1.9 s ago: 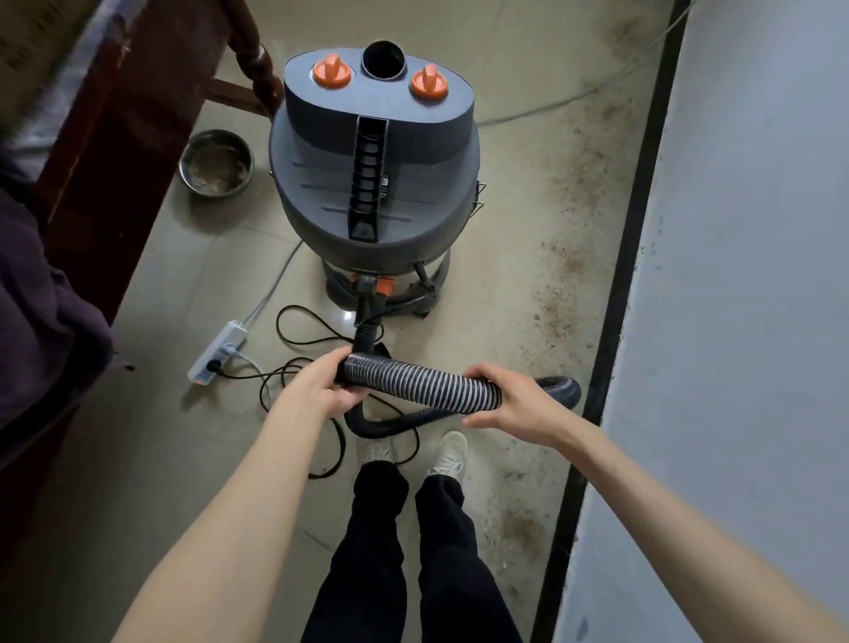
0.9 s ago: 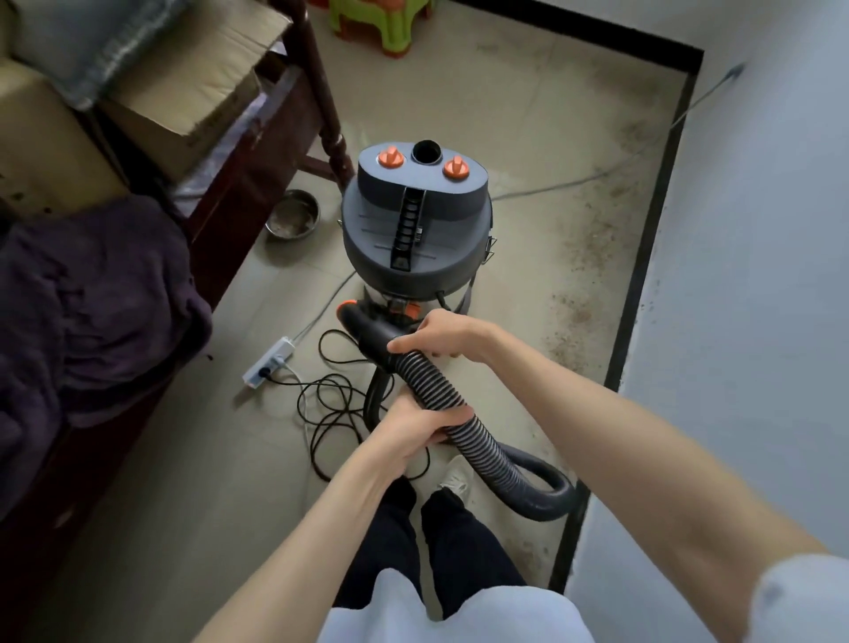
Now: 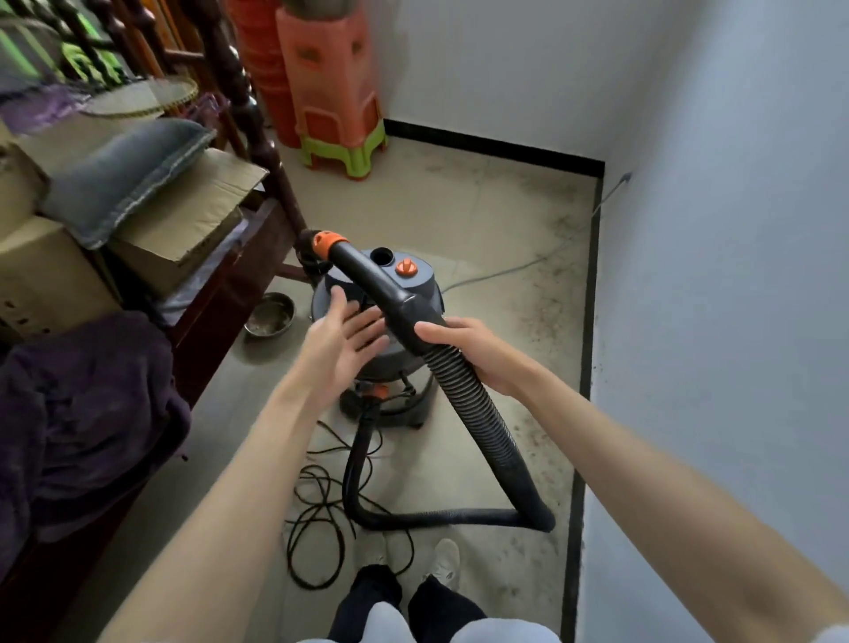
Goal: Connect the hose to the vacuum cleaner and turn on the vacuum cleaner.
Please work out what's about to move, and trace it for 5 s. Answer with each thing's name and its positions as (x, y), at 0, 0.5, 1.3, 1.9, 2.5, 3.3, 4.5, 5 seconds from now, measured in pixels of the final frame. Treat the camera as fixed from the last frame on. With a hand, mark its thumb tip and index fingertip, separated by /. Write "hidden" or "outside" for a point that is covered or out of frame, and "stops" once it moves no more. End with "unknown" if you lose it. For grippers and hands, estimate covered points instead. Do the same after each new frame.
black ribbed vacuum hose with handle and brush nozzle: (438, 351) (506, 227) (507, 115) (456, 193) (409, 259) (375, 228) (386, 215) (390, 212)
grey canister vacuum cleaner with orange knobs: (378, 318) (378, 318) (378, 318) (378, 318) (375, 302) (342, 273) (316, 258) (316, 253)
left hand: (341, 291)/(367, 301) (508, 126)/(486, 105) (526, 70)/(525, 42) (385, 233)/(369, 221) (391, 286)/(351, 277) (353, 260)/(313, 250) (328, 250)/(296, 237) (350, 238)/(344, 232)
right hand: (411, 332)/(409, 346) (509, 220)/(506, 186) outside (418, 171)/(427, 171) (394, 264)/(406, 268) (354, 231)/(366, 236) (356, 210)/(364, 207) (368, 215)/(383, 212)

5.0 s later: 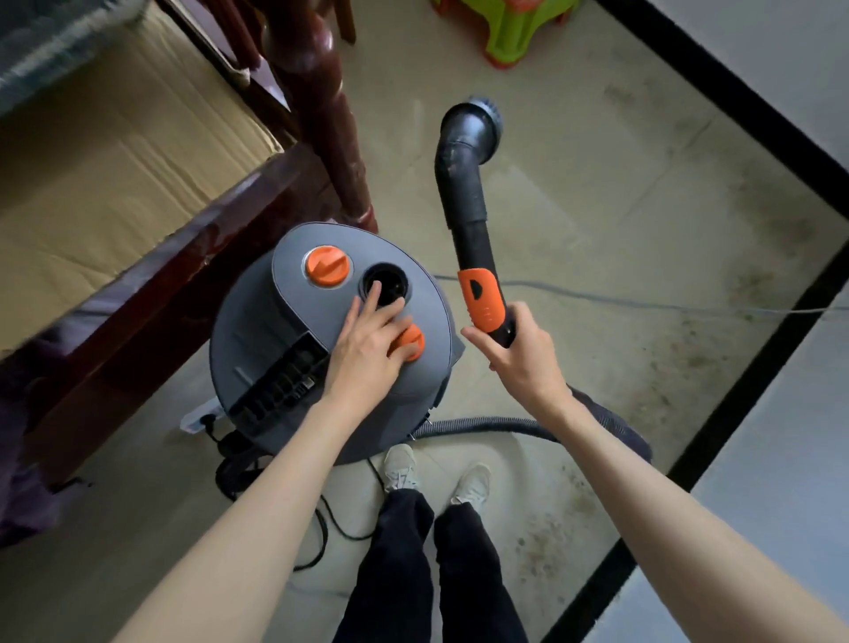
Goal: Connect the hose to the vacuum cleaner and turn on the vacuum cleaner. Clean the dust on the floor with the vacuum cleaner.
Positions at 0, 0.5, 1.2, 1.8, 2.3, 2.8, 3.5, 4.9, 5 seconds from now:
black ribbed vacuum hose with handle and brush nozzle: (508, 342) (528, 334) outside outside outside outside outside (608, 102) (611, 97)
left hand: (408, 342)/(404, 316) (410, 338)/(417, 316) outside unknown
right hand: (462, 329)/(495, 329) (488, 311)/(515, 326) outside outside outside outside outside (612, 94)/(610, 107) (616, 89)/(613, 102)

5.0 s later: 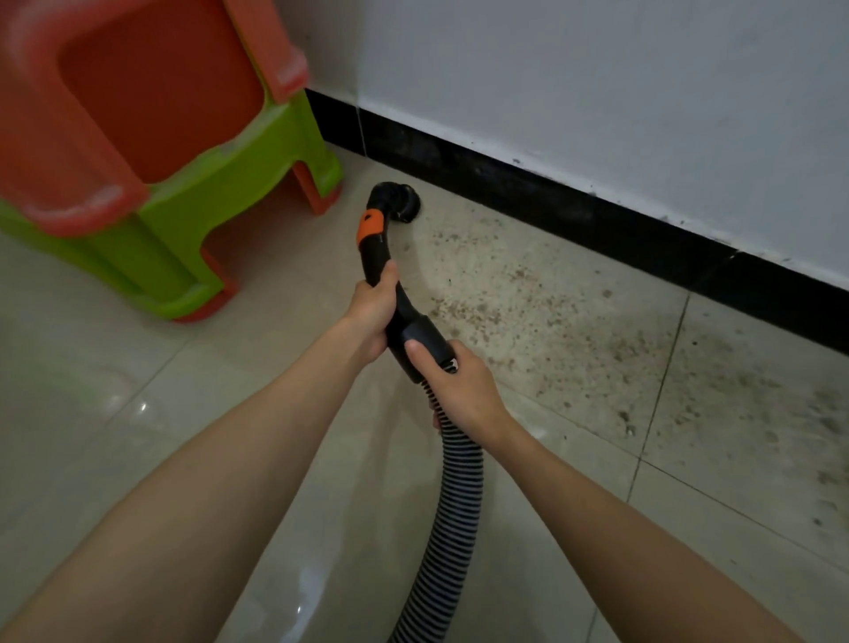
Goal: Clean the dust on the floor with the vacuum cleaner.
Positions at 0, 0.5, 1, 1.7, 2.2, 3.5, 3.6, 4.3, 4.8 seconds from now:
black ribbed vacuum hose with handle and brush nozzle: (419, 345) (462, 345) (512, 373) (367, 403) (399, 397) (477, 368) (491, 372) (413, 366) (428, 385)
left hand: (393, 262)/(398, 285) (441, 263)/(443, 286) (501, 280)/(490, 305) (323, 294)/(332, 321) (369, 291)/(384, 321) (482, 265)/(484, 299) (502, 271)/(499, 305) (392, 263)/(396, 292) (425, 279)/(430, 316)
right hand: (406, 341)/(422, 362) (447, 341)/(463, 359) (505, 370)/(514, 393) (349, 411)/(373, 434) (377, 379)/(391, 401) (471, 347)/(472, 370) (486, 350)/(486, 372) (398, 346)/(407, 374) (417, 366)/(426, 395)

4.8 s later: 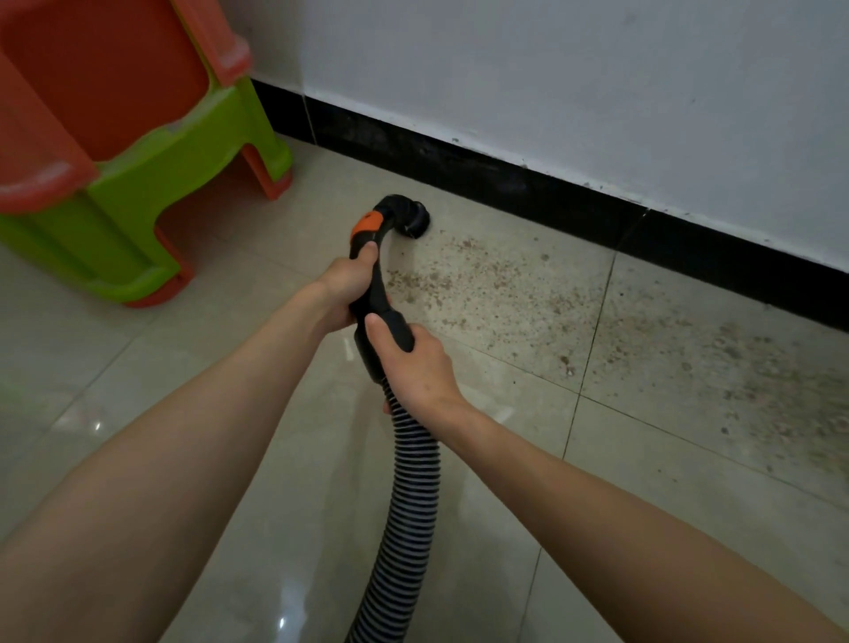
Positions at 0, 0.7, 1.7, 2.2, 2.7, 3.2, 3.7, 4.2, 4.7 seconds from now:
black ribbed vacuum hose with handle and brush nozzle: (382, 335) (421, 347) (353, 372) (444, 389) (418, 375) (289, 364) (300, 405) (388, 427) (440, 435)
left hand: (373, 243)/(381, 277) (423, 251)/(427, 284) (335, 273)/(347, 306) (448, 283)/(452, 318) (425, 274)/(429, 307) (269, 265)/(283, 296) (284, 292)/(298, 329) (383, 307)/(391, 343) (450, 311)/(443, 342)
right hand: (367, 310)/(379, 340) (410, 323)/(413, 349) (331, 349)/(350, 384) (437, 361)/(438, 395) (409, 353)/(412, 383) (262, 340)/(283, 373) (269, 389)/(295, 416) (373, 408)/(383, 438) (430, 415)/(430, 436)

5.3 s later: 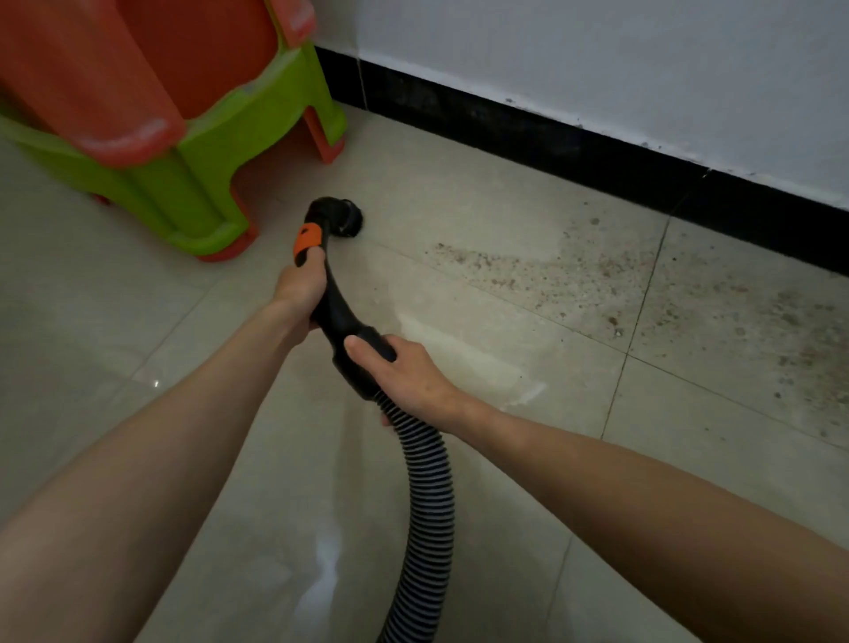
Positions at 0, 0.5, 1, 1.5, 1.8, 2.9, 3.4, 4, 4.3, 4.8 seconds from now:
black ribbed vacuum hose with handle and brush nozzle: (359, 355) (352, 431) (414, 490) (396, 407) (415, 400) (439, 403) (452, 443) (478, 497) (495, 524) (537, 580)
left hand: (320, 244)/(321, 276) (313, 307)/(322, 336) (354, 354)/(365, 378) (363, 281)/(373, 313) (389, 259)/(391, 294) (433, 259)/(433, 300) (443, 283)/(443, 325) (470, 317)/(470, 357) (470, 334)/(476, 381) (529, 365)/(524, 402)
right hand: (341, 339)/(361, 360) (326, 390)/(338, 413) (380, 445)/(396, 472) (363, 350)/(376, 383) (386, 337)/(395, 378) (419, 327)/(423, 362) (430, 357)/(431, 395) (452, 400)/(454, 438) (463, 423)/(465, 469) (517, 460)/(509, 508)

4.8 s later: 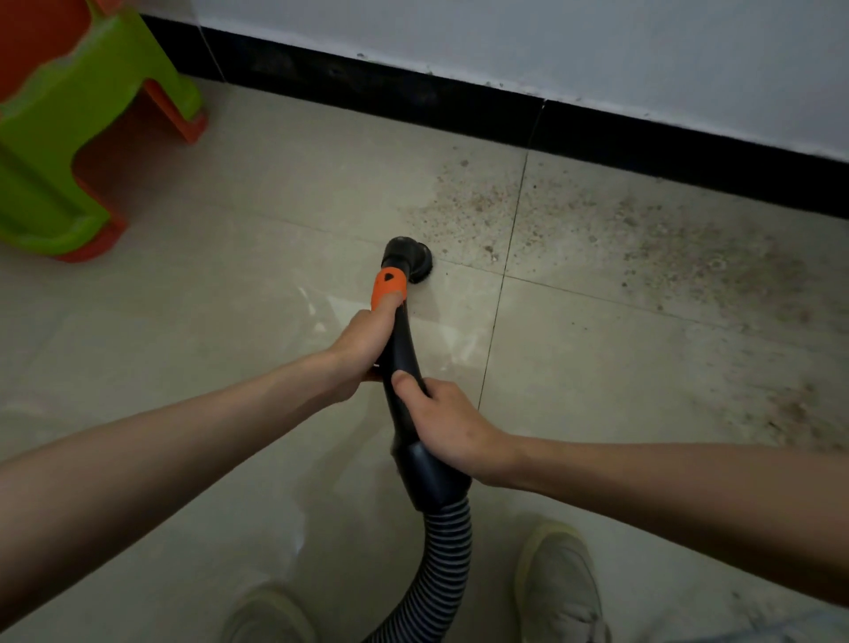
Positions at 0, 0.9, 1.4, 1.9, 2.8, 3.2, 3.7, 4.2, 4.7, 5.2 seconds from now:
black ribbed vacuum hose with handle and brush nozzle: (427, 461) (326, 476) (302, 492) (315, 385) (395, 329) (416, 348) (437, 360) (424, 389) (438, 405) (454, 417)
left hand: (399, 289)/(405, 325) (414, 350)/(383, 363) (374, 363)/(351, 378) (317, 263)/(317, 291) (351, 221)/(380, 257) (370, 237)/(379, 270) (417, 243)/(417, 273) (381, 254)/(383, 288) (402, 263)/(404, 298) (445, 269)/(444, 305)
right hand: (388, 365)/(390, 408) (407, 308)/(408, 321) (371, 314)/(376, 323) (383, 286)/(375, 307) (375, 302)/(383, 352) (397, 322)/(397, 363) (417, 320)/(423, 330) (393, 353)/(405, 363) (405, 343)/(417, 367) (432, 351)/(440, 376)

